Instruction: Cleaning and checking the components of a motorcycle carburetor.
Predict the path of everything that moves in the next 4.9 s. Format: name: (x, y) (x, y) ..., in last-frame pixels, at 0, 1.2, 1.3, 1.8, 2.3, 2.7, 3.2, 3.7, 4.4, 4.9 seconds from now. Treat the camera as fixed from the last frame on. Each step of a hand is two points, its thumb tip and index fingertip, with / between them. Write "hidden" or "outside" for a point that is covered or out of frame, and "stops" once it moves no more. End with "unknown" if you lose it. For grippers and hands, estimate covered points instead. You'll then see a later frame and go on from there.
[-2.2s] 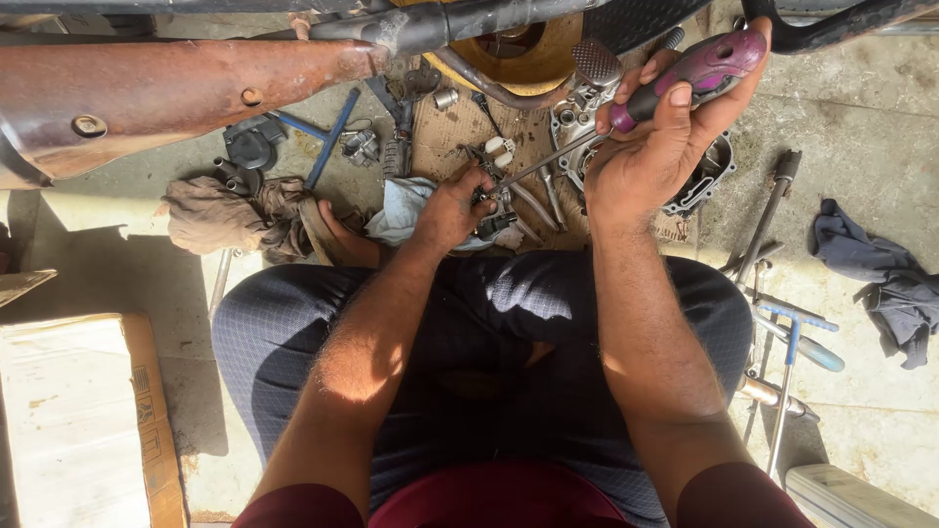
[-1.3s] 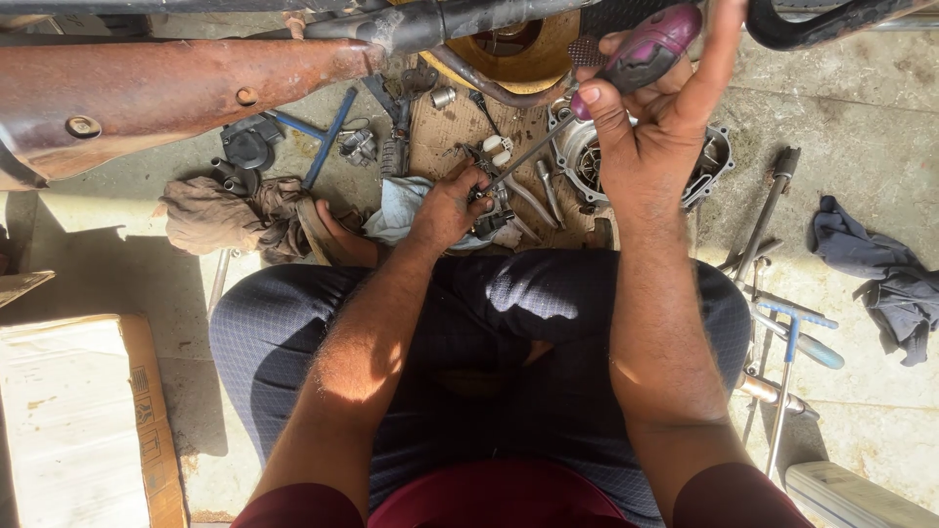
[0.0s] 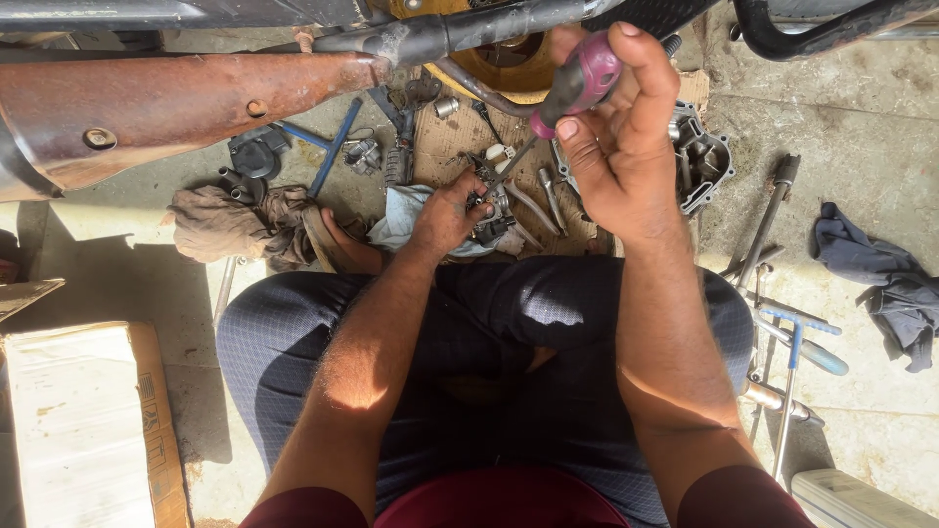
long screwdriver with purple and black handle: (546, 123) (537, 133) (540, 127) (548, 130) (552, 128) (554, 126) (558, 124) (595, 151) stops
left hand: (491, 210)/(480, 193) (491, 211)/(479, 193) (490, 210)/(479, 191) (490, 211)/(478, 193) (490, 212)/(479, 194) (491, 195)/(482, 175) (494, 201)/(482, 170) (495, 204)/(483, 188) stops
right hand: (552, 119)/(623, 46) (541, 134)/(612, 59) (536, 134)/(608, 70) (532, 137)/(621, 65) (543, 145)/(627, 82) (538, 129)/(617, 54) (541, 126)/(632, 62) (700, 91)/(704, 85) (684, 77)/(705, 87) (689, 101)/(654, 105)

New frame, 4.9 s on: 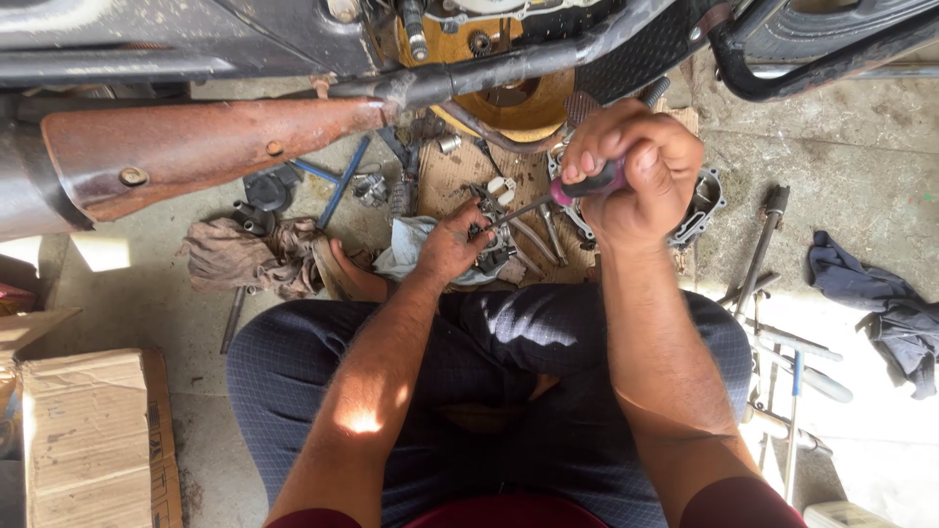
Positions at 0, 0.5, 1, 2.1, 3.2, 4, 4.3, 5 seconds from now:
long screwdriver with purple and black handle: (565, 192) (588, 192) (575, 173) (565, 167) (572, 160) (451, 291) (483, 310) (487, 253)
metal carburetor body: (489, 242) (492, 243) (494, 250) (493, 243) (491, 236) (435, 201) (441, 201) (457, 219)
left hand: (494, 235)/(483, 227) (495, 231)/(483, 212) (497, 238)/(486, 227) (496, 232)/(484, 221) (492, 234)/(483, 222) (435, 202)/(425, 187) (442, 203)/(432, 189) (456, 225)/(449, 210)
right hand: (646, 152)/(620, 154) (619, 162)/(596, 183) (646, 105)/(610, 139) (618, 98)/(593, 128) (636, 75)/(614, 94) (468, 185)/(475, 194) (449, 280)/(448, 285) (519, 222)/(523, 221)

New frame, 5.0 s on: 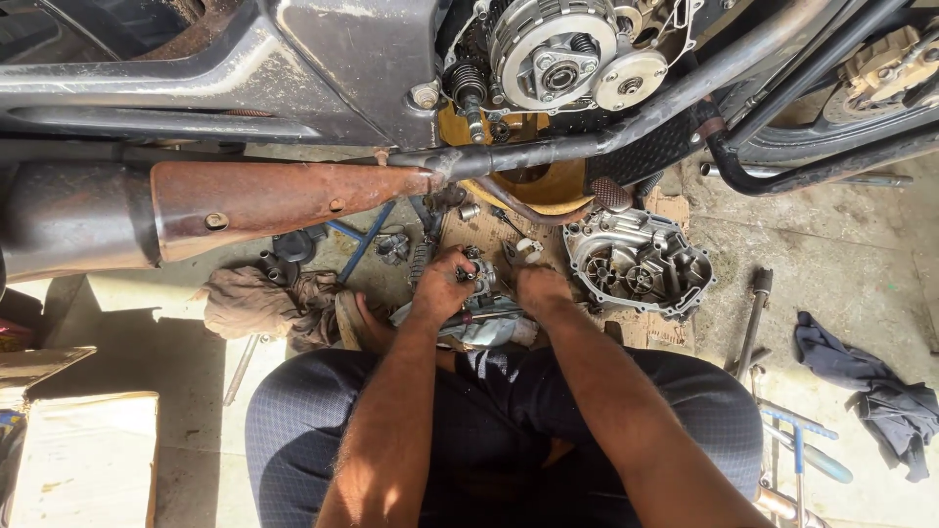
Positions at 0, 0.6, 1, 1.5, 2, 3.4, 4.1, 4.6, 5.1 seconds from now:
metal carburetor body: (474, 279) (494, 283) (493, 285) (488, 283) (485, 283) stops
left hand: (473, 284)/(467, 270) (488, 294)/(484, 280) (493, 294)/(487, 277) (492, 294)/(485, 275) (491, 294)/(484, 271) (486, 294)/(483, 270) stops
right hand: (528, 285)/(531, 284) (524, 277)/(528, 271) (503, 280)/(498, 270) (508, 282)/(500, 271) (483, 274)/(505, 285) (482, 279)/(501, 275) stops

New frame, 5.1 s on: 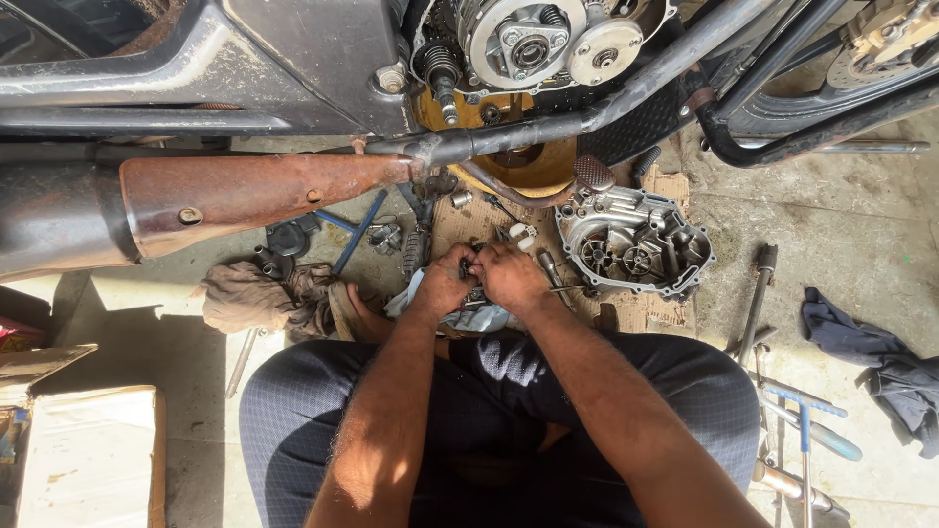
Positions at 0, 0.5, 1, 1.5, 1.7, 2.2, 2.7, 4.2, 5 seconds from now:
long screwdriver with purple and black handle: (502, 299) (501, 304) (503, 319) (840, 367) (860, 306) (706, 228) (685, 221) (779, 189) (668, 43)
metal carburetor body: (469, 273) (476, 266) (470, 254) (494, 288) (504, 359) (499, 340) (500, 341) (516, 194) (509, 181)
left hand: (475, 281)/(472, 260) (478, 271)/(467, 258) (475, 255)/(466, 244) (497, 291)/(487, 275) (513, 349)/(507, 332) (510, 331)/(509, 319) (511, 332)/(509, 322) (527, 205)/(513, 189) (517, 180)/(507, 165)
right hand: (474, 267)/(487, 261) (470, 322)/(456, 307) (467, 351)/(469, 328) outside outside (848, 227)/(839, 144) (817, 209)/(800, 131) outside outside

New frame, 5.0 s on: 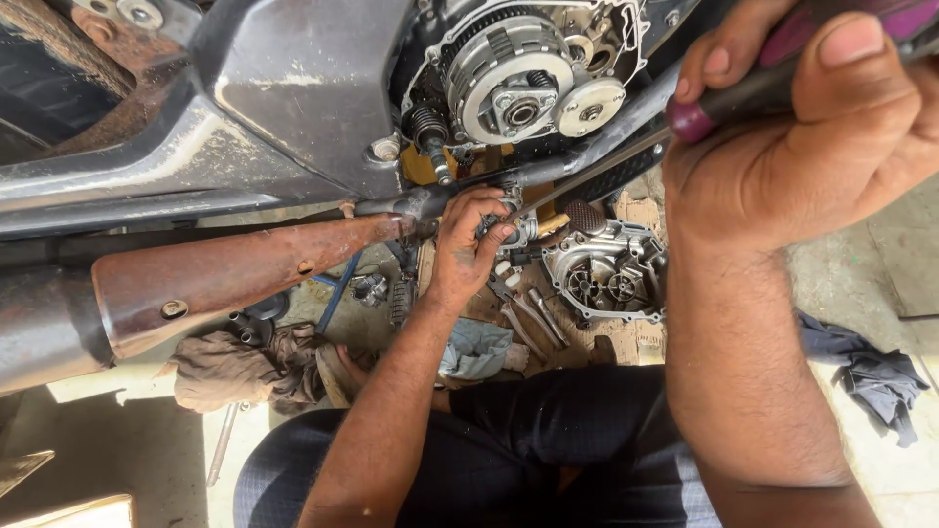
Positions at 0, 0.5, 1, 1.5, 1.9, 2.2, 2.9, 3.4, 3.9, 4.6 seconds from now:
long screwdriver with purple and black handle: (697, 117) (694, 129) (679, 131) (692, 126) (692, 117) (731, 119) (702, 154) (713, 131) (714, 117) (701, 138)
right hand: (846, 35)/(787, 65) (850, 48)/(888, 14) (811, 79)/outside (809, 82)/outside (791, 70)/outside outside/(894, 49) outside/(819, 97) outside/(874, 75) outside/(895, 43) outside/(845, 108)

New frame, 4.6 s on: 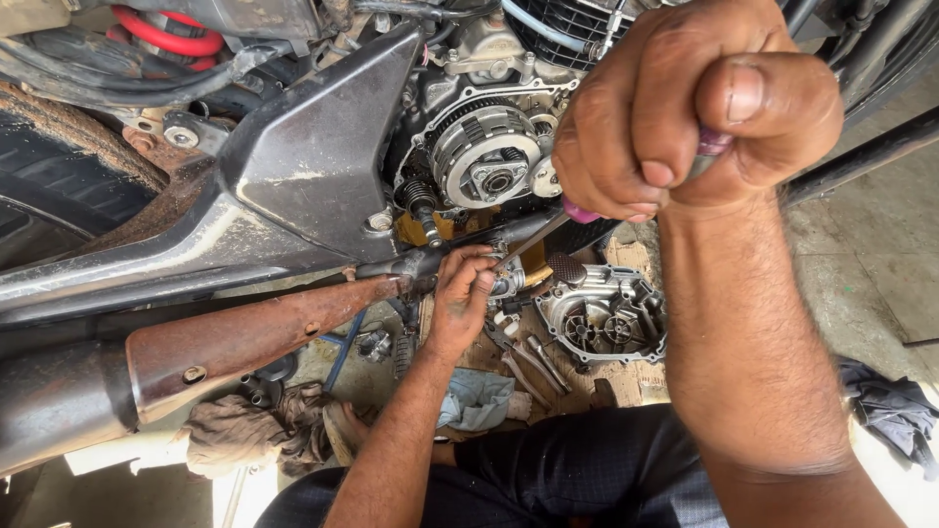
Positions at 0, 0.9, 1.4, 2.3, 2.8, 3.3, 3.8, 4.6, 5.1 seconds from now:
long screwdriver with purple and black handle: (584, 205) (590, 191) (570, 186) (655, 191) (533, 426) (513, 422) (512, 406) (502, 400) (502, 400)
metal carburetor body: (499, 276) (500, 277) (495, 273) (500, 271) (492, 278) (459, 327) (470, 356) (485, 362) (491, 370)
left hand: (493, 270)/(496, 268) (491, 270)/(494, 264) (488, 268)/(491, 264) (491, 271)/(493, 262) (506, 305)/(481, 259) (477, 346)/(442, 316) (477, 378)/(458, 347) (483, 393)/(476, 331) (489, 402)/(479, 336)
right hand: (733, 86)/(684, 177) (706, 71)/(655, 160) (684, 47)/(640, 141) (855, 35)/(756, 136) (457, 469)/(477, 455) (463, 449)/(463, 434) (435, 443)/(442, 432) (528, 325)/(514, 301) (513, 316)/(519, 311)

